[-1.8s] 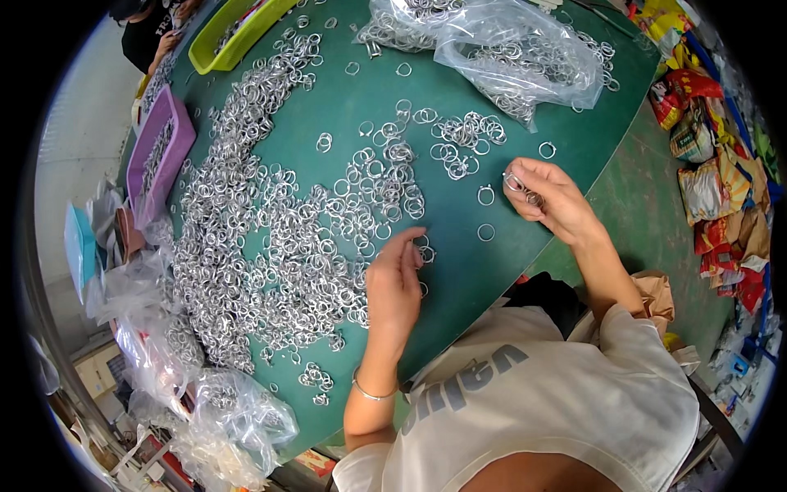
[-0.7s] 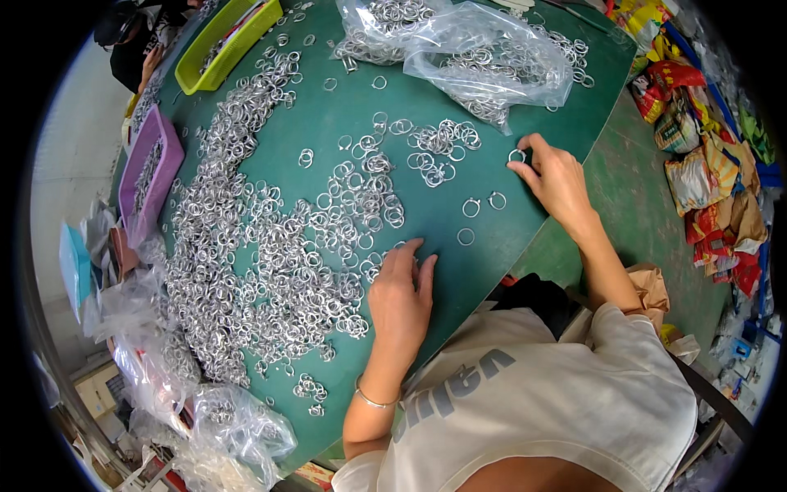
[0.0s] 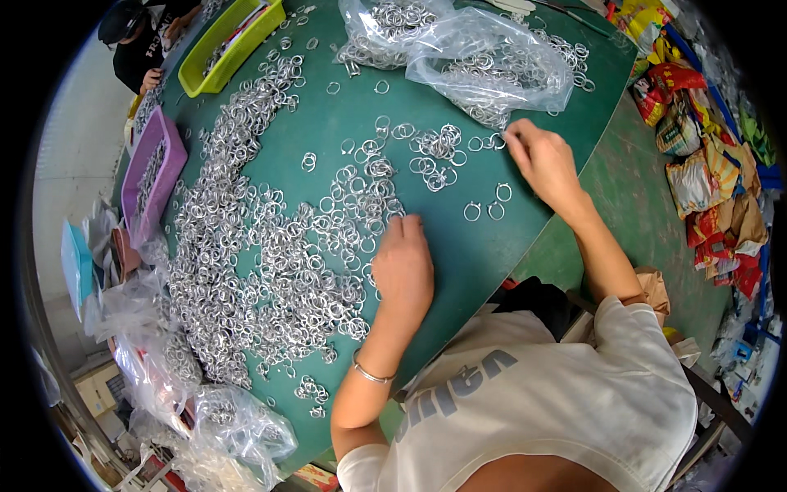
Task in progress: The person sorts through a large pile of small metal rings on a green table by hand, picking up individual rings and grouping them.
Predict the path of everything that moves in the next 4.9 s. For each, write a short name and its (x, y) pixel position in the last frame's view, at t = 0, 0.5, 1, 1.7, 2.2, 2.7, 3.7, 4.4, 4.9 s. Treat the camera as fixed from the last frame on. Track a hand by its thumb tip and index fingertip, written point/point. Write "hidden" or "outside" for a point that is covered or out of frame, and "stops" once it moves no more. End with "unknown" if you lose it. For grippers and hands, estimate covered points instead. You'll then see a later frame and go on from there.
left hand: (419, 228)/(416, 224) (389, 211)/(381, 191) (435, 193)/(427, 179) (415, 214)/(408, 202) (415, 215)/(401, 202) (407, 220)/(393, 206) (385, 212)/(359, 192) (384, 195)/(375, 182) (342, 209)/(348, 212)
right hand: (508, 140)/(511, 133) (492, 139)/(487, 140) (462, 178)/(456, 165) (443, 172)/(436, 160) (435, 175)/(432, 165) (451, 159)/(443, 172) (431, 164)/(432, 155) (433, 173)/(435, 166) (422, 120)/(419, 107)

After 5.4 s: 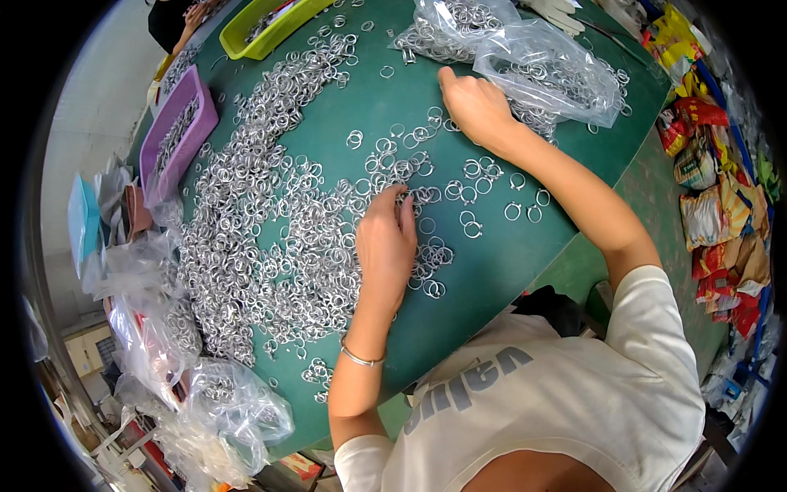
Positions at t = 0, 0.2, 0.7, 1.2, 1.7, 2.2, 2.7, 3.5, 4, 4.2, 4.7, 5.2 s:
left hand: (408, 202)/(404, 196) (411, 203)/(406, 192) (413, 213)/(424, 205) (416, 210)/(403, 179) (416, 220)/(413, 200) (422, 215)/(413, 208) (413, 226)/(416, 227) (392, 230)/(402, 230) (407, 252)/(412, 241) (377, 251)/(384, 229) (399, 237)/(393, 220) (403, 234)/(399, 215)
right hand: (455, 97)/(451, 83) (442, 87)/(449, 78) (446, 125)/(426, 142) (422, 187)/(409, 164) (430, 195)/(424, 174) (431, 158)/(433, 152) (449, 145)/(443, 133) (443, 138)/(450, 149) (412, 214)/(401, 198) (416, 196)/(420, 188) (446, 169)/(449, 166) (427, 174)/(432, 191)

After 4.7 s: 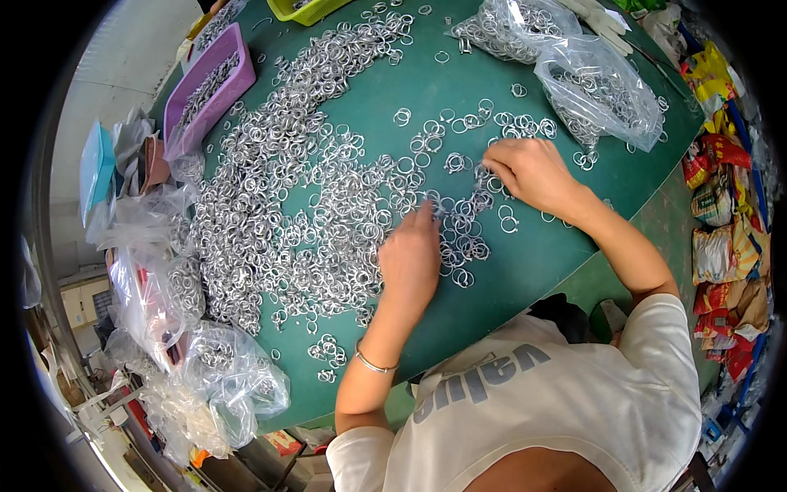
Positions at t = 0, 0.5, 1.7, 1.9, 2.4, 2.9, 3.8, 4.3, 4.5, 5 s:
bunch of silver rings: hidden hidden hidden hidden hidden hidden (483, 221) (497, 222) (504, 221) (298, 88)
silver ring with clasp: hidden hidden (422, 210) (422, 210) (432, 210) (431, 215) (439, 224) (448, 228) (444, 229) hidden
left hand: (433, 223)/(429, 206) (440, 220)/(438, 201) (415, 204)/(421, 202) (414, 208)/(418, 208) (424, 209)/(425, 198) (428, 213)/(436, 206) (439, 219)/(450, 214) (449, 224)/(454, 215) (443, 229)/(450, 218) (423, 243)/(431, 232)
right hand: (490, 164)/(492, 161) (476, 164)/(477, 182) (505, 166)/(517, 157) (465, 124)/(473, 115) (481, 147)/(490, 135) (477, 172)/(487, 167) (457, 229)/(456, 218) (460, 197)/(460, 207) (467, 209)/(470, 217) (259, 80)/(259, 89)

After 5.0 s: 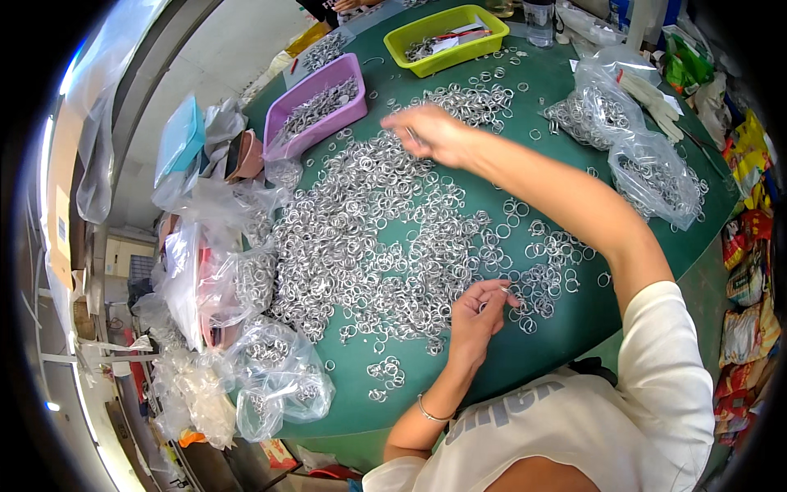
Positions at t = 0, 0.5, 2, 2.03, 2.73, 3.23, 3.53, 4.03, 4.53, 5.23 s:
bunch of silver rings: (417, 138) (536, 264) (532, 178) (535, 178) (561, 187) (605, 205) (594, 204) (575, 202) (555, 200) hidden
thin silver ring: (535, 134) (535, 134) (535, 134) (535, 134) (535, 134) (535, 134) (535, 134) (520, 179) hidden hidden
small bunch of silver rings: hidden hidden (487, 196) (488, 196) (497, 189) (503, 184) (486, 212) (498, 219) hidden hidden
left hand: (501, 290)/(507, 283) (508, 278)/(515, 272) (508, 192)/(507, 190) (507, 192)/(507, 191) (526, 192)/(529, 194) (520, 181)/(522, 177) (492, 194)/(500, 187) (498, 199)/(507, 194) (495, 215)/(487, 203) (491, 210)/(488, 209)
right hand: (386, 121)/(383, 129) (519, 277)/(520, 268) (517, 193)/(525, 185) (521, 189)/(530, 181) (540, 180)/(543, 197) (589, 172)/(582, 183) (543, 151)/(546, 151) (530, 174)/(531, 183) (531, 182)/(524, 187) (514, 217)/(510, 207)

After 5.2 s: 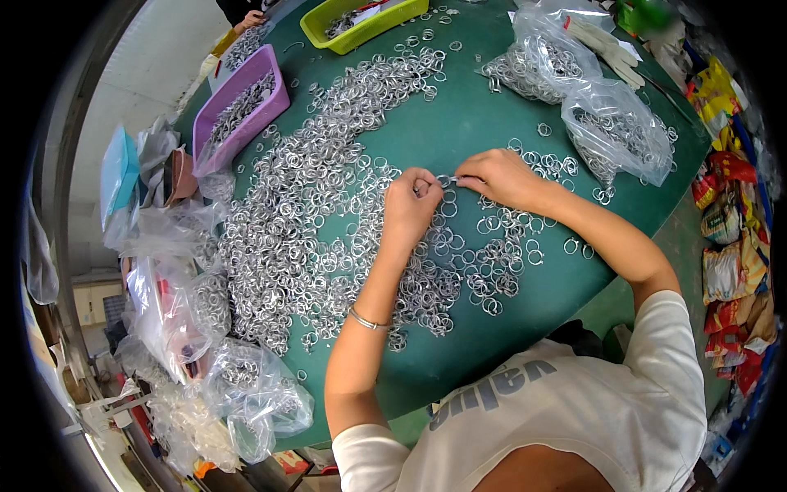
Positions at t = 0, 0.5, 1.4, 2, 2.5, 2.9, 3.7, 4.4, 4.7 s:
left hand: (437, 183)/(434, 183) (453, 204)/(440, 188) (438, 227)/(443, 227) (429, 256)/(431, 256) (427, 251)/(424, 251) (439, 241)/(445, 233) (393, 229)/(379, 215) (334, 258)/(325, 249) (390, 232)/(384, 219)
right hand: (464, 187)/(459, 177) (487, 168)/(490, 158) (453, 229)/(455, 229) (475, 199)/(483, 192) (442, 228)/(439, 218) (465, 229)/(465, 223) (429, 226)/(424, 205) (414, 209)/(422, 199) (438, 187)/(441, 178)

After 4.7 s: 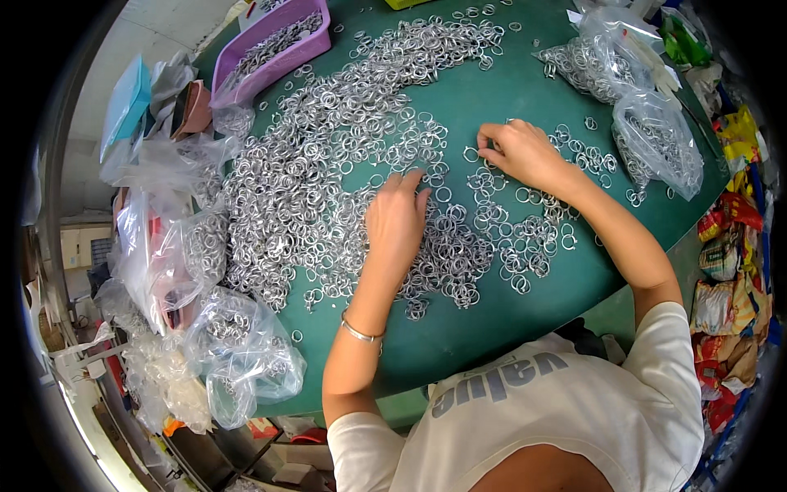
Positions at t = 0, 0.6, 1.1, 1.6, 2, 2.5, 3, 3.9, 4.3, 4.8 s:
bunch of silver rings: hidden (498, 160) hidden hidden hidden hidden hidden (499, 163) (502, 185) (508, 198)
small bunch of silver rings: hidden (401, 191) (403, 219) (404, 251) hidden hidden hidden hidden hidden hidden
silver metal ring: hidden hidden hidden hidden hidden hidden hidden (459, 171) (462, 186) (464, 206)
left hand: (424, 191)/(419, 177) (419, 185)/(416, 183) (433, 217)/(433, 212) (426, 244)/(422, 245) (275, 374)/(276, 373) (262, 384)/(262, 378) (351, 261)/(361, 244) (449, 185)/(445, 178) (451, 202)/(448, 189) (448, 214)/(445, 210)
right hand: (480, 155)/(484, 147) (476, 174)/(482, 170) (477, 205)/(482, 200) (456, 216)/(450, 207) (450, 138)/(442, 125) (474, 150)/(469, 140) (454, 156)/(453, 147) (467, 168)/(471, 173) (473, 184)/(475, 179) (474, 202)/(478, 204)

